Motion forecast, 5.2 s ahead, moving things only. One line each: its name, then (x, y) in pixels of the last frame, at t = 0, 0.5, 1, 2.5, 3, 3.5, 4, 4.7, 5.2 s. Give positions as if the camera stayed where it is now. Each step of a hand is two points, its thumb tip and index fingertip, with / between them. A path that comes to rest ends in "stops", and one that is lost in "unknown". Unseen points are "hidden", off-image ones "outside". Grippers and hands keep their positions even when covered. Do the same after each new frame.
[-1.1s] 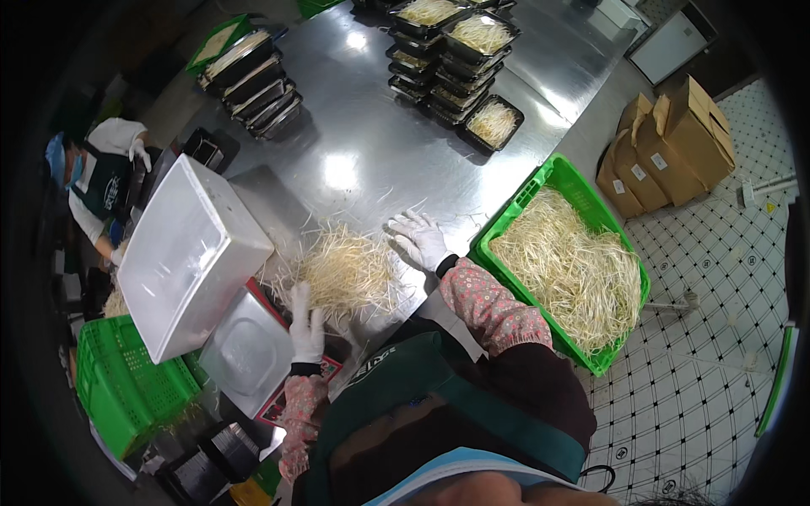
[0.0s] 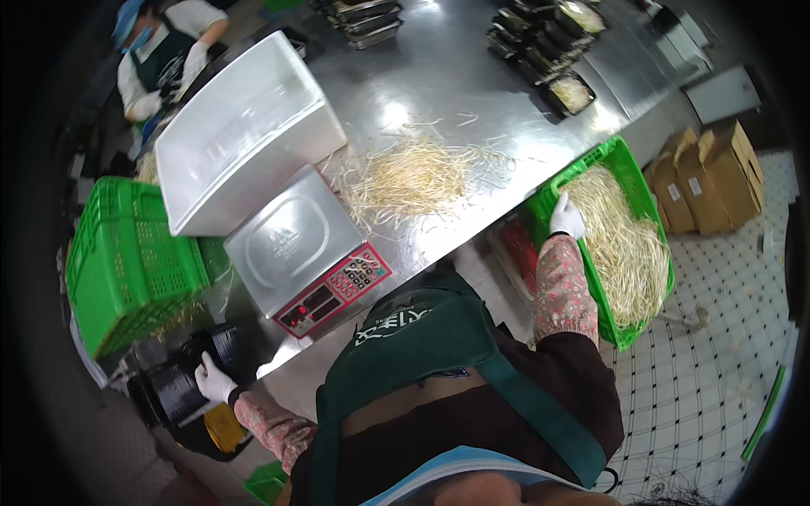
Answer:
empty black plastic tray: (220, 352) (493, 129) (515, 134) stops
left hand: (204, 354)/(206, 365) (463, 156)/(478, 149) (516, 152)/(516, 134) (575, 212)/(570, 210) (583, 210)/(571, 210) (604, 222)/(599, 223) (568, 205)/(565, 200) (568, 200)/(564, 188) (568, 190)/(557, 178)
right hand: (564, 192)/(563, 205) (547, 209)/(569, 194) (650, 261)/(659, 269) (647, 272)/(652, 263) (616, 239)/(623, 244) (619, 252)/(622, 244) (599, 244)/(623, 246) (606, 254)/(626, 256) (623, 210)/(633, 215)

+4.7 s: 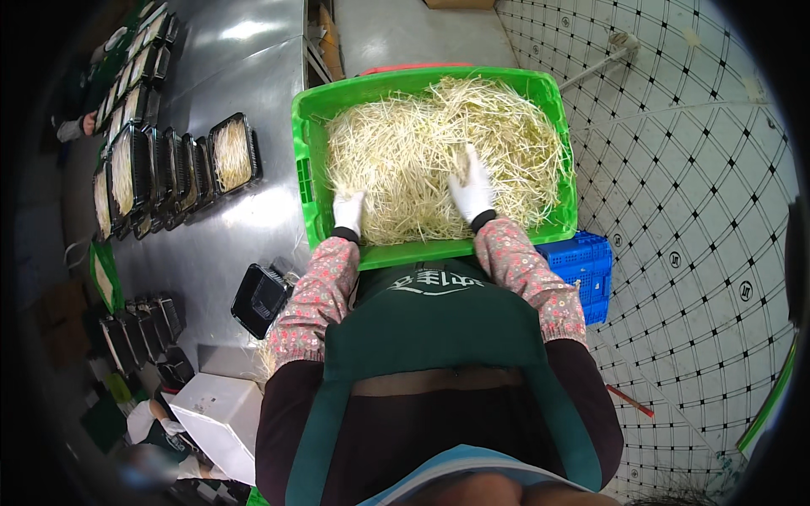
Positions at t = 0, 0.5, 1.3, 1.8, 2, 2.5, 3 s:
handful of bean sprouts: hidden hidden hidden hidden (383, 170) (399, 191) (441, 119)
left hand: (368, 185)/(355, 174) (355, 182)/(341, 177) (362, 179)/(385, 173) (354, 150)/(333, 138) (377, 166)/(361, 157) (396, 210)/(374, 170) (353, 207)/(354, 182)
right hand: (452, 176)/(471, 145) (408, 119)/(424, 96) (373, 169)/(387, 158) (377, 123)/(383, 105) (380, 163)/(392, 138) (428, 195)/(407, 161) (457, 125)/(439, 94)

